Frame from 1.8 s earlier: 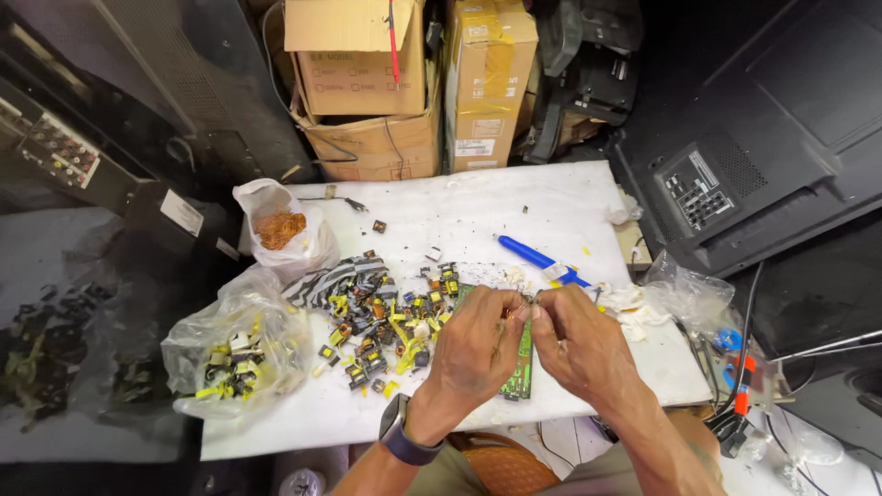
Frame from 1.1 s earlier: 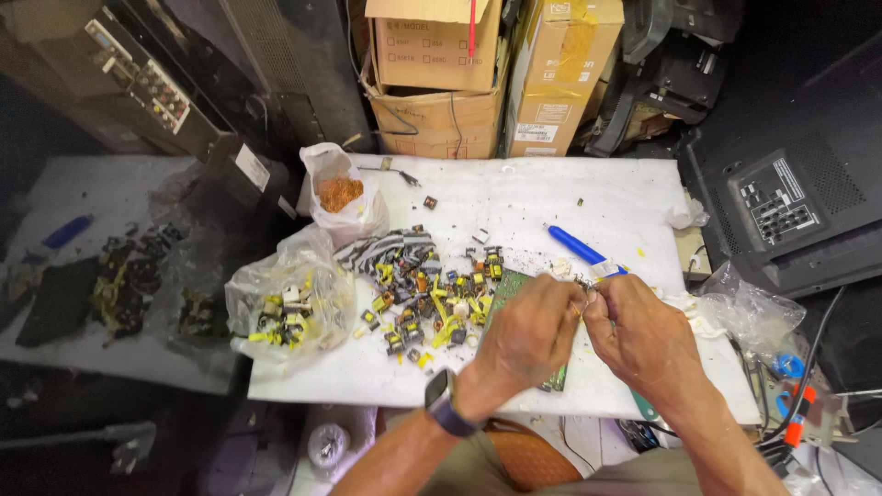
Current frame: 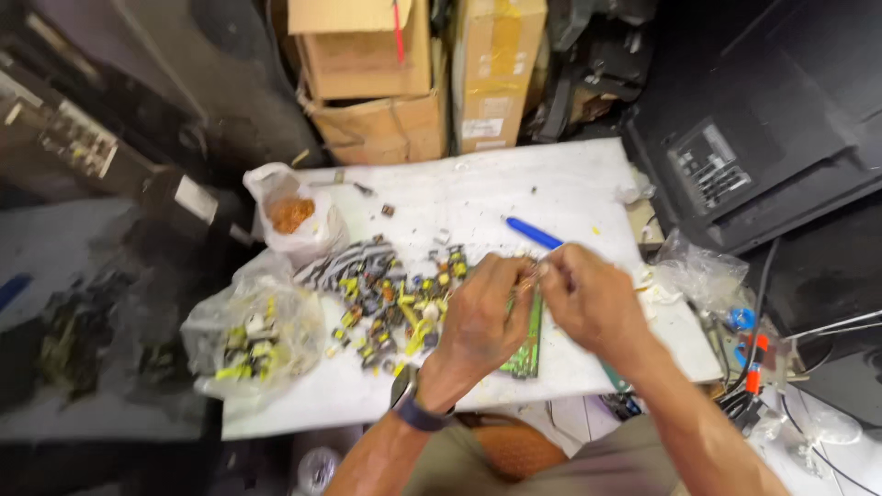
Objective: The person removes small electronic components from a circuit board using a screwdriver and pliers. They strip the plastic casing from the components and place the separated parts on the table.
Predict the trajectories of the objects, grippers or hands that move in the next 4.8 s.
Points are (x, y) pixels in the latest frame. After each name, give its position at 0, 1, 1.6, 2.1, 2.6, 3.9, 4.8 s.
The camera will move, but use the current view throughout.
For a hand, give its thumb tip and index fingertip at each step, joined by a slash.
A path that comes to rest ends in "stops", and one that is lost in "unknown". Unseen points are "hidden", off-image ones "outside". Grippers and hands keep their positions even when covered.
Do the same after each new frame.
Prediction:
bunch of thin copper wire: (528, 280) (533, 284) (531, 282) (520, 281) (529, 287) (511, 273) (515, 274)
left hand: (531, 279)/(534, 278) (541, 282)/(537, 282) (535, 282)/(534, 283) (529, 274)/(525, 270) (537, 281)/(536, 280) (517, 268)/(515, 265) (524, 266)/(517, 265)
right hand: (544, 270)/(552, 267) (554, 278)/(556, 279) (557, 279)/(559, 284) (542, 293)/(550, 302) (550, 276)/(554, 276) (544, 283)/(547, 288) (544, 285)/(548, 287)

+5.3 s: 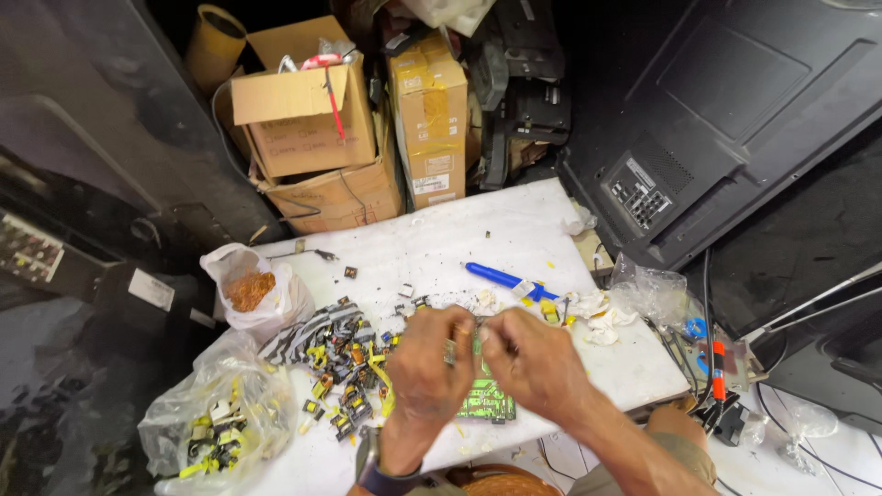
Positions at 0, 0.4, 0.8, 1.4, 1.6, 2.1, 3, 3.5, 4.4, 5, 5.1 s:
small transformer bobbin with white tape: (480, 322) (471, 307) (469, 314) (476, 309) (472, 310) (477, 304) (467, 311) (469, 308) (474, 321) (485, 315) (479, 308)
left hand: (466, 323)/(468, 321) (469, 326)/(467, 329) (464, 321)/(461, 320) (461, 316)/(461, 314) (459, 315)/(455, 317) (472, 324)/(470, 325) (451, 314)/(452, 316) (468, 326)/(462, 326) (456, 318)/(456, 318) (469, 326)/(469, 322) (473, 326)/(470, 326)
right hand: (484, 335)/(494, 343) (486, 321)/(490, 323) (486, 328)/(494, 335) (487, 323)/(499, 328) (485, 327)/(495, 340) (493, 321)/(501, 327) (478, 329)/(493, 337) (486, 321)/(494, 330) (486, 333)/(497, 345) (495, 326)/(503, 337) (498, 322)/(510, 332)

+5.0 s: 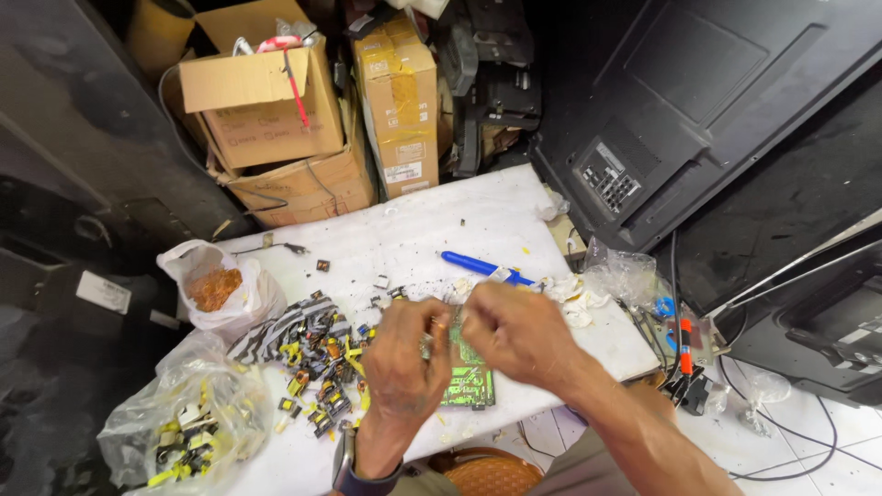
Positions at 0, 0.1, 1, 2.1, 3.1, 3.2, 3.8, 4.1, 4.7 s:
small transformer bobbin with white tape: (459, 306) (453, 299) (451, 296) (435, 316) (436, 303) (437, 307) (479, 360) (487, 351) (487, 359)
bunch of thin copper wire: (437, 328) (442, 326) (439, 323) (412, 317) (300, 291) (276, 286) (258, 297) (253, 296) (237, 287)
left hand: (443, 318)/(443, 314) (447, 318)/(444, 318) (447, 317)/(446, 314) (413, 311)/(414, 313) (306, 290)/(317, 287) (263, 284)/(286, 275) (250, 300)/(253, 290) (245, 301)/(247, 289) (229, 296)/(223, 291)
right hand: (470, 316)/(478, 327) (472, 313)/(485, 322) (468, 306)/(477, 313) (443, 333)/(457, 340) (447, 312)/(452, 320) (447, 316)/(452, 325) (485, 366)/(493, 381) (493, 360)/(489, 372) (489, 366)/(496, 379)

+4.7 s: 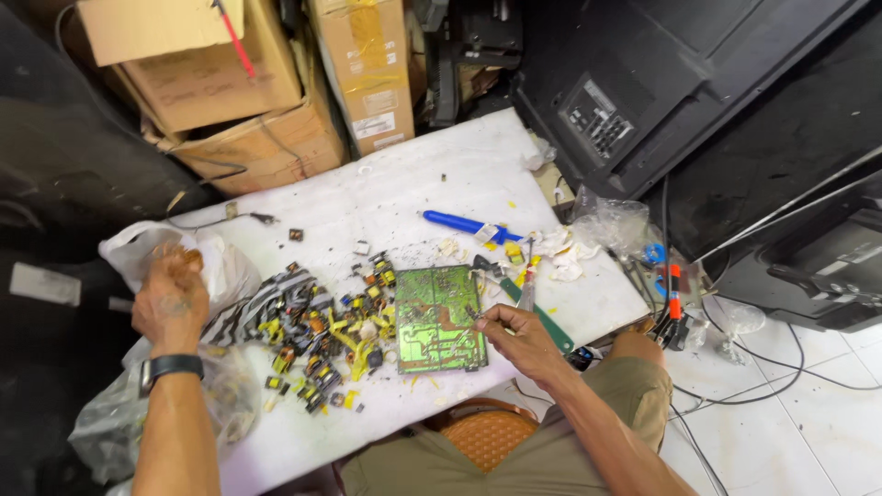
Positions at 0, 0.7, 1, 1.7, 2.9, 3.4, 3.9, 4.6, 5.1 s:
small transformer bobbin with white tape: (474, 316) (409, 341) (432, 352) (449, 357) (463, 357) (471, 365) (473, 359) (485, 353) (478, 364)
bunch of thin copper wire: (192, 259) (169, 256) stops
left hand: (184, 270)/(177, 265) (363, 395)/(364, 394) (445, 375)/(424, 358) (441, 374)/(443, 361) (447, 362)/(452, 370) (451, 371)/(455, 378) (463, 370)/(466, 368) (470, 365)/(475, 367) (479, 384)/(475, 352)
right hand: (477, 322)/(485, 336) (391, 308)/(376, 315) (474, 297)/(407, 306) (459, 355)/(448, 331) (474, 359)/(470, 376) (482, 366)/(475, 381) (484, 371)/(487, 357) (494, 353)/(482, 366) (493, 373)/(487, 353)

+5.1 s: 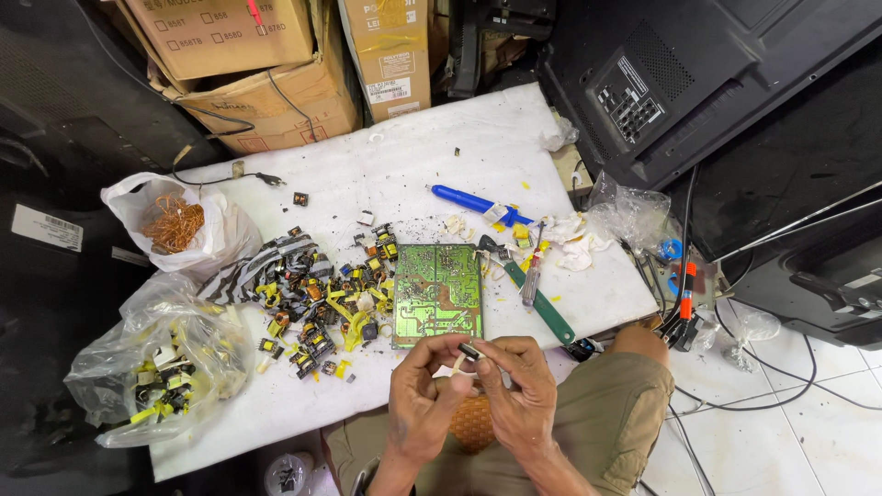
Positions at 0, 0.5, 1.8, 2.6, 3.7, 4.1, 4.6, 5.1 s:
small transformer bobbin with white tape: (469, 355) (463, 357) (392, 310) (365, 293) (429, 320) (427, 312) (426, 307) (436, 305)
screwdriver with clear red handle: (533, 270) (533, 270) (536, 257) (551, 274) stops
left hand: (466, 376)/(467, 343) (453, 357)/(458, 351) (414, 303)/(397, 306) (343, 289)/(368, 281) (425, 331)/(424, 314) (428, 325)/(430, 312) (425, 317)/(423, 303) (431, 313)/(436, 306)
right hand: (482, 366)/(479, 345) (470, 371)/(473, 356) (523, 294)/(521, 270) (480, 309)/(468, 285) (450, 326)/(451, 314) (445, 324)/(443, 313) (448, 340)/(445, 327) (460, 324)/(458, 315)

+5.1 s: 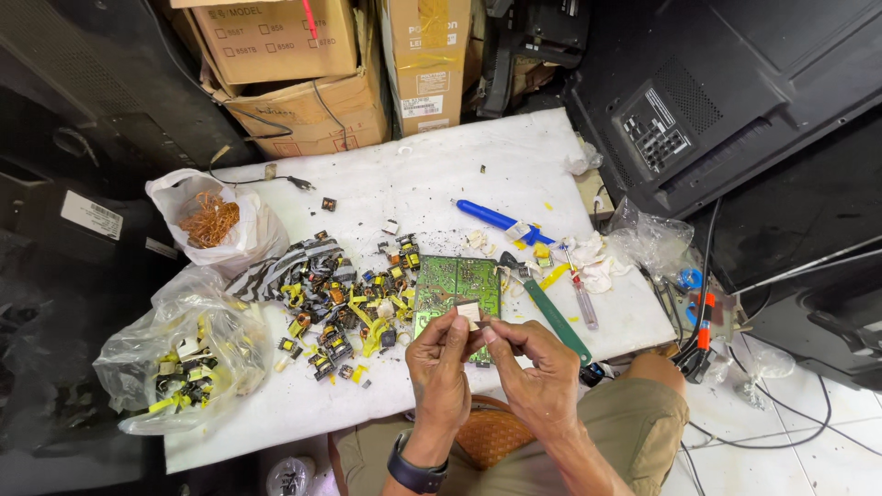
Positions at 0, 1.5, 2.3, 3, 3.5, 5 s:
left hand: (462, 322)/(466, 316) (472, 327)/(476, 317) (474, 320)/(475, 308) (473, 318)/(472, 314) (481, 324)/(478, 301) (479, 317)/(481, 301)
right hand: (493, 334)/(490, 326) (501, 331)/(501, 325) (497, 346)/(487, 332) (500, 331)/(497, 321) (509, 327)/(506, 317) (501, 324)/(497, 320)

